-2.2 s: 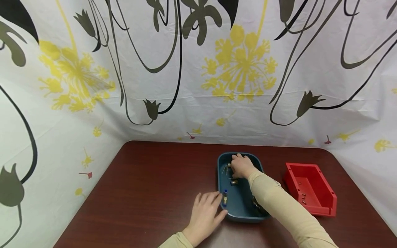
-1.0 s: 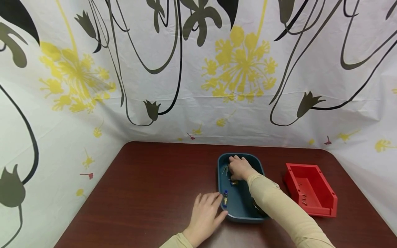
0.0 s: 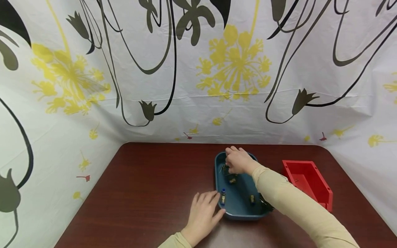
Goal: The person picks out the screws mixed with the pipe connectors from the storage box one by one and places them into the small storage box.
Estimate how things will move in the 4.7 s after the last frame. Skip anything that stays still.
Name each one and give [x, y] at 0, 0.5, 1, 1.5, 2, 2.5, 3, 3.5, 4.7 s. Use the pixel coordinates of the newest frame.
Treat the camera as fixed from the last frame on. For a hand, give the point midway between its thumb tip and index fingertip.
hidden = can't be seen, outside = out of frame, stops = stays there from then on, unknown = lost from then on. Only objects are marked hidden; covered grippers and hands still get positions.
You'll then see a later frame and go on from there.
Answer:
small metal screw: [226, 164] [232, 165] [238, 165] [257, 170] [272, 170] [286, 169] [297, 171] [297, 176] hidden
right hand: [235, 170] [241, 172] [250, 175] [265, 175] [278, 174] [292, 172] [303, 173] [303, 180] [297, 189]

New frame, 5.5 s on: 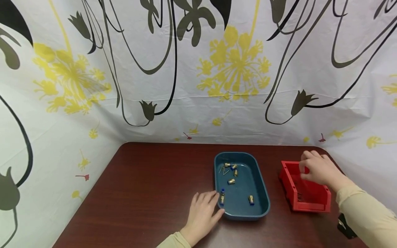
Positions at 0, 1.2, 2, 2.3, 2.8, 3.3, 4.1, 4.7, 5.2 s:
right hand: [306, 176] [241, 162] [228, 170] [228, 173] stops

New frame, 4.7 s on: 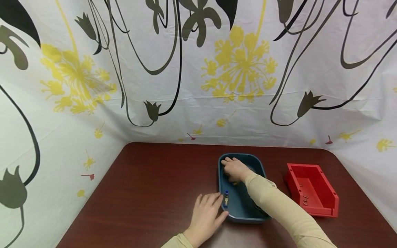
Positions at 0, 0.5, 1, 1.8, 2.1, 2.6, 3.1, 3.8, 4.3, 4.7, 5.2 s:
small metal screw: hidden hidden hidden [228, 169] [229, 168] [236, 164] [247, 162] [269, 158] [290, 161] [303, 171] [304, 179]
right hand: [233, 179] [232, 177] [232, 175] [233, 169] [234, 169] [241, 166] [252, 163] [276, 159] [297, 163] [309, 173] [310, 182]

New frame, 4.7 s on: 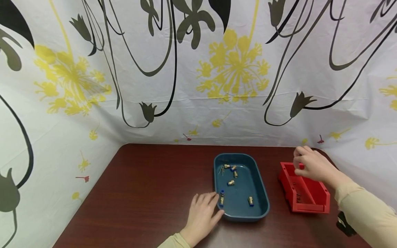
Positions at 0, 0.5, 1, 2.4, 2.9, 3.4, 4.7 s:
small metal screw: [295, 169] [296, 177] [295, 184] hidden hidden hidden hidden
right hand: [301, 171] [302, 180] [301, 186] [301, 181] [280, 163] [250, 165] [225, 174]

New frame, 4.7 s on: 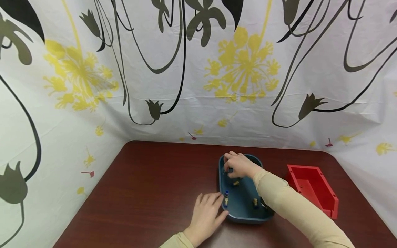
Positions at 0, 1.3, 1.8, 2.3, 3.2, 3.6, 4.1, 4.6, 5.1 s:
small metal screw: hidden hidden hidden hidden hidden [224, 166] [229, 169] [242, 167] [260, 169]
right hand: [231, 175] [231, 174] [231, 174] [232, 176] [233, 176] [233, 173] [238, 172] [254, 174] [269, 172]

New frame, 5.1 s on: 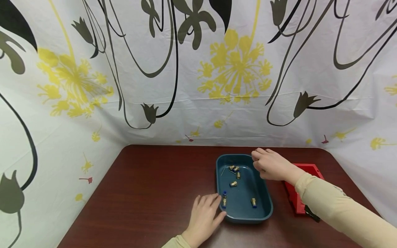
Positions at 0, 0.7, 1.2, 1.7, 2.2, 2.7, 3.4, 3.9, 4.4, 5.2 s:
small metal screw: [256, 168] [275, 169] [286, 169] [296, 171] [301, 175] [300, 180] hidden hidden hidden [302, 189]
right hand: [264, 171] [283, 171] [292, 171] [302, 173] [306, 179] [305, 183] [302, 190] [299, 194] [304, 193] [300, 174]

